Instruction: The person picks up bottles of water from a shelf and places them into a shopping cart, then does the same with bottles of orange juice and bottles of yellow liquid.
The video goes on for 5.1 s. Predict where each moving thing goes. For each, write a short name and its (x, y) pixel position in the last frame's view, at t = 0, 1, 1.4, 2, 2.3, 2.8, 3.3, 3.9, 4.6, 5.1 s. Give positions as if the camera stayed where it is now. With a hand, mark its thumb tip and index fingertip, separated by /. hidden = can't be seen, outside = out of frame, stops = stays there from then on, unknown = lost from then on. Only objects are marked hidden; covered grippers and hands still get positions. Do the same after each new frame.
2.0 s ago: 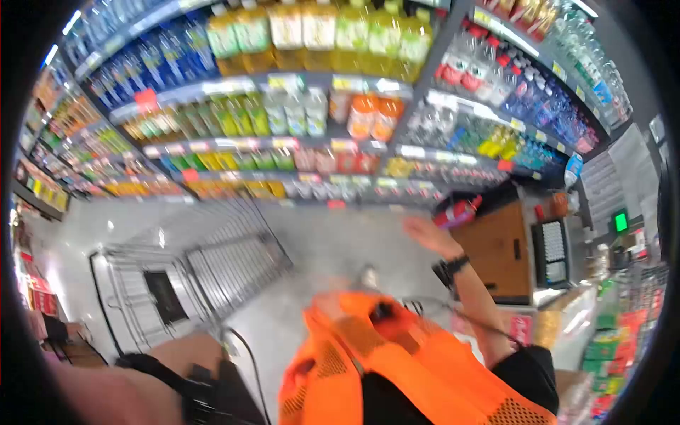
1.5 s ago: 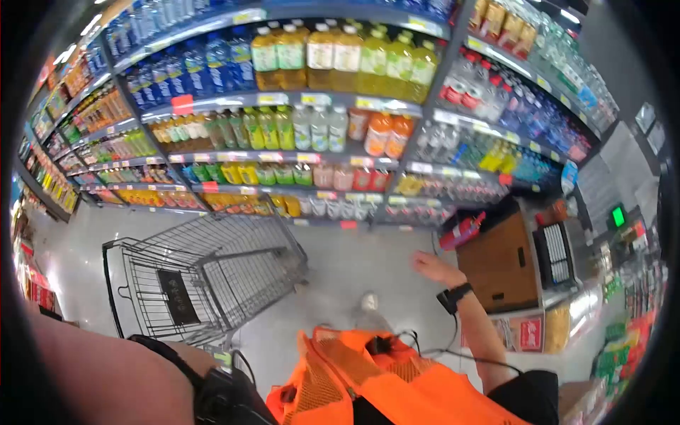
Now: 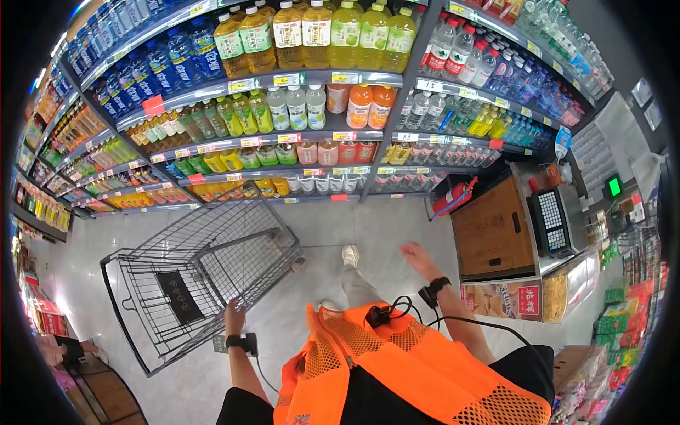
orange juice bottle with yellow cap: (358, 106) (357, 100) (322, 103) (245, 236) (243, 258) (259, 265) (256, 263) stops
orange juice bottle with yellow cap: (380, 107) (380, 107) (380, 107) (380, 107) (375, 110) (376, 109) (347, 125) (265, 223) (275, 249) (272, 249)
left hand: (242, 308)/(236, 301) (263, 266)/(264, 264) (301, 172)/(289, 152) (253, 237)/(231, 231) (248, 258)/(233, 253) (262, 271)/(252, 263) (253, 269)/(245, 265) (274, 223)/(258, 204) (281, 259)/(276, 241) (269, 256)/(266, 248)
right hand: (402, 250)/(402, 249) (355, 98)/(361, 94) (326, 122)/(324, 111) (337, 121)/(338, 114) (367, 87)/(374, 86) (372, 95)/(375, 94) (341, 105)/(342, 104) (256, 215)/(258, 217) (343, 98)/(348, 93) (342, 87)/(348, 78)

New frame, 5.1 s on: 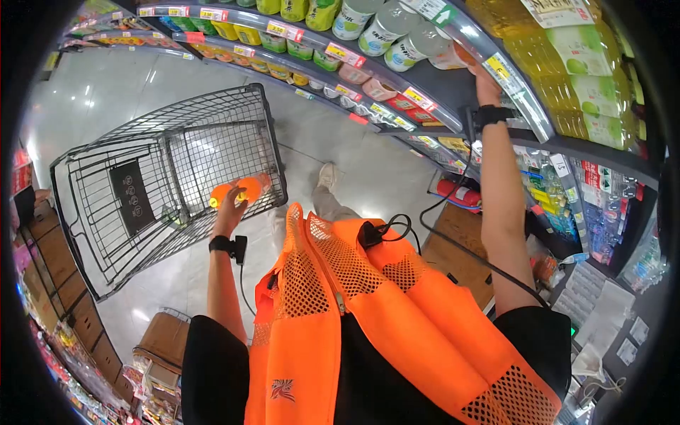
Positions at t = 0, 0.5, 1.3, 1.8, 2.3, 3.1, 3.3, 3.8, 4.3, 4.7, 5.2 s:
orange juice bottle with yellow cap: (452, 57) (455, 98) (217, 181) (241, 163) (235, 169) stops
orange juice bottle with yellow cap: (478, 66) (478, 66) (478, 66) (478, 66) (478, 66) (477, 111) (492, 141) (314, 226) (244, 154) (264, 163) (256, 168)
left hand: (244, 202)/(243, 189) (247, 202)/(251, 189) (233, 196)/(211, 164) (241, 177)/(241, 152) (228, 178)/(227, 164) (271, 186)/(278, 177) (313, 204)/(316, 190) (323, 238)/(319, 186) (256, 163)/(240, 139) (269, 172)/(262, 148) (251, 181)/(248, 165)
right hand: (471, 51)/(486, 46) (456, 115)/(477, 117) (309, 188)/(312, 169) (486, 83)/(495, 77) (513, 74)/(523, 72) (478, 128)/(495, 128) (492, 164)/(509, 162) (333, 248)/(330, 219) (451, 157)/(453, 156) (479, 86)/(483, 79) (484, 35)/(497, 33)

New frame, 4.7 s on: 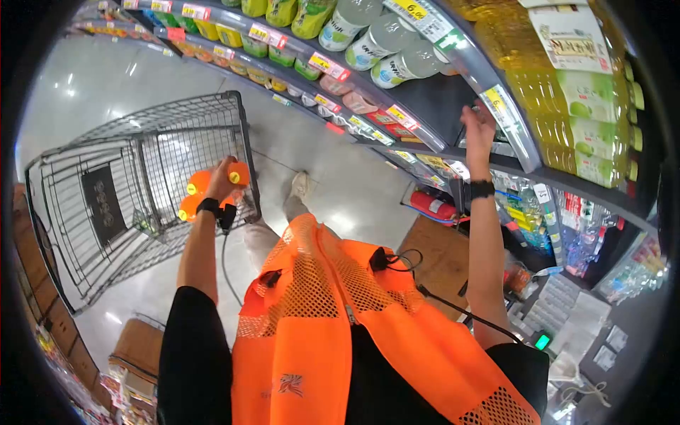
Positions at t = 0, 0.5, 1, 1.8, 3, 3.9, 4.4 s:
orange juice bottle with yellow cap: hidden hidden (466, 112) (233, 260) (214, 160) (203, 163) (308, 245)
left hand: (242, 186)/(236, 160) (224, 197)/(221, 180) (222, 234)/(228, 224) (250, 262)/(240, 213) (213, 171)/(216, 148) (205, 166)/(202, 155) (288, 266)/(301, 245)
right hand: (467, 109)/(472, 102) (477, 56)/(491, 54) (463, 124)/(481, 123) (238, 276)/(237, 252) (341, 317)/(340, 316) (360, 293)/(360, 290) (325, 244)/(337, 186)

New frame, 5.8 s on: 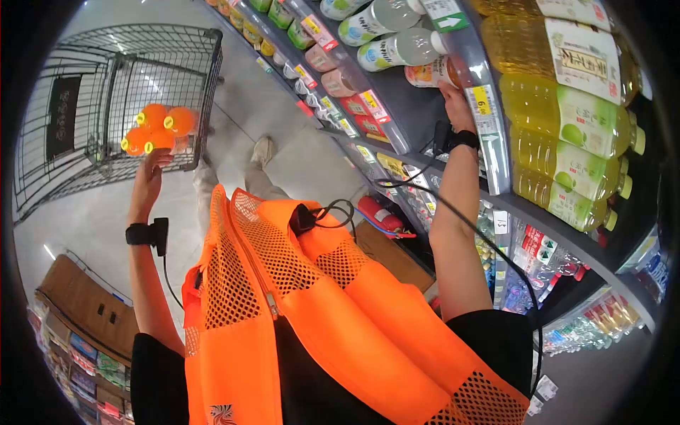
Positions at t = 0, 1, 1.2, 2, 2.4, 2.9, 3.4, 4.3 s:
orange juice bottle with yellow cap: (160, 141) (160, 141) (161, 143) (138, 171) (302, 201) (423, 149) (429, 110) (453, 88)
left hand: (156, 170)/(165, 152) (151, 150)/(153, 136) (155, 152)/(154, 134) (130, 189)/(125, 170) (275, 202)/(298, 172) (296, 200)/(305, 186) (245, 174)/(247, 165) (250, 169)/(252, 162)
right hand: (437, 93)/(447, 82) (440, 69)/(454, 55) (438, 75)/(452, 64) (308, 205)/(307, 166) (284, 241)/(292, 156) (405, 142)/(434, 136) (410, 104)/(450, 111) (451, 76)/(477, 92)

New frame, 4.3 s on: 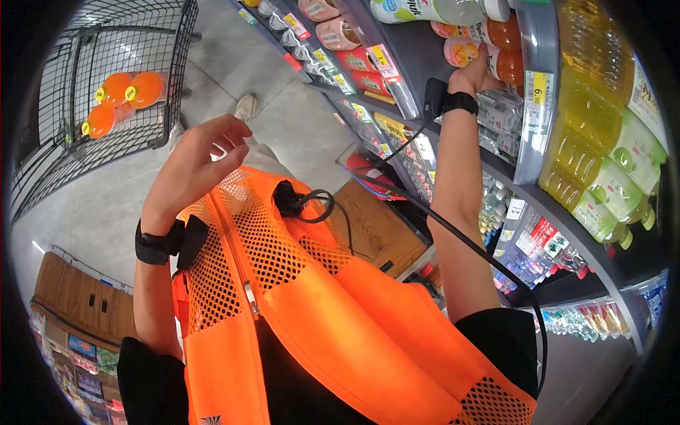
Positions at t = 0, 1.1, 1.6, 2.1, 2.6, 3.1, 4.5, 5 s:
orange juice bottle with yellow cap: (102, 120) (102, 120) (102, 120) (102, 120) (102, 120) (102, 120) (90, 125) (25, 209)
orange juice bottle with yellow cap: hidden hidden hidden (482, 99) (457, 118) (203, 156) (150, 55) (156, 54)
left hand: (242, 150)/(244, 138) (231, 192)/(241, 179) (241, 182)/(254, 168) (241, 185)/(251, 171) (247, 197)/(256, 180) (162, 238)/(140, 109) (90, 132)/(92, 119) unknown
right hand: (479, 46)/(502, 67) (505, 84)/(521, 92) (508, 97)/(518, 101) (491, 108)/(496, 112) (484, 152)/(484, 158) (141, 247)/(132, 220) (128, 78)/(125, 57) (78, 199)/(41, 139)

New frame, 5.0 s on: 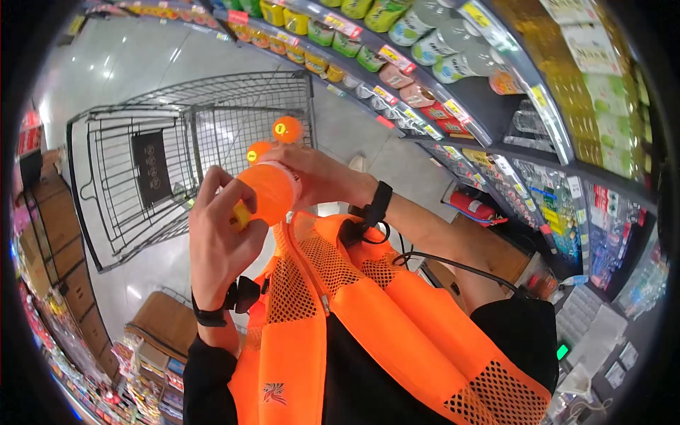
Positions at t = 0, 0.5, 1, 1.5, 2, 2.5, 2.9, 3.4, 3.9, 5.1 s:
orange juice bottle with yellow cap: (266, 192) (458, 148) (499, 153) (498, 146) (506, 134) (523, 117) (519, 109) (522, 108) (520, 103) hidden
orange juice bottle with yellow cap: (260, 153) (260, 153) (260, 153) (260, 153) (260, 153) (260, 153) (260, 153) (260, 153) (260, 153) (278, 156)
left hand: (246, 221)/(241, 207) (446, 187)/(441, 132) (476, 180)/(483, 133) (489, 181)/(484, 140) (450, 168)/(457, 153) (417, 182)/(430, 169) (409, 175)/(427, 165) (369, 169)/(380, 154) (351, 174)/(360, 160) (279, 161)/(280, 148)
right hand: (286, 204)/(268, 163) (446, 167)/(456, 139) (494, 164)/(499, 143) (493, 156)/(504, 134) (500, 136)/(530, 129) (516, 111)/(545, 110) (516, 106)/(540, 114) (517, 101)/(541, 113) (520, 99)/(539, 103) (399, 178)/(394, 158)

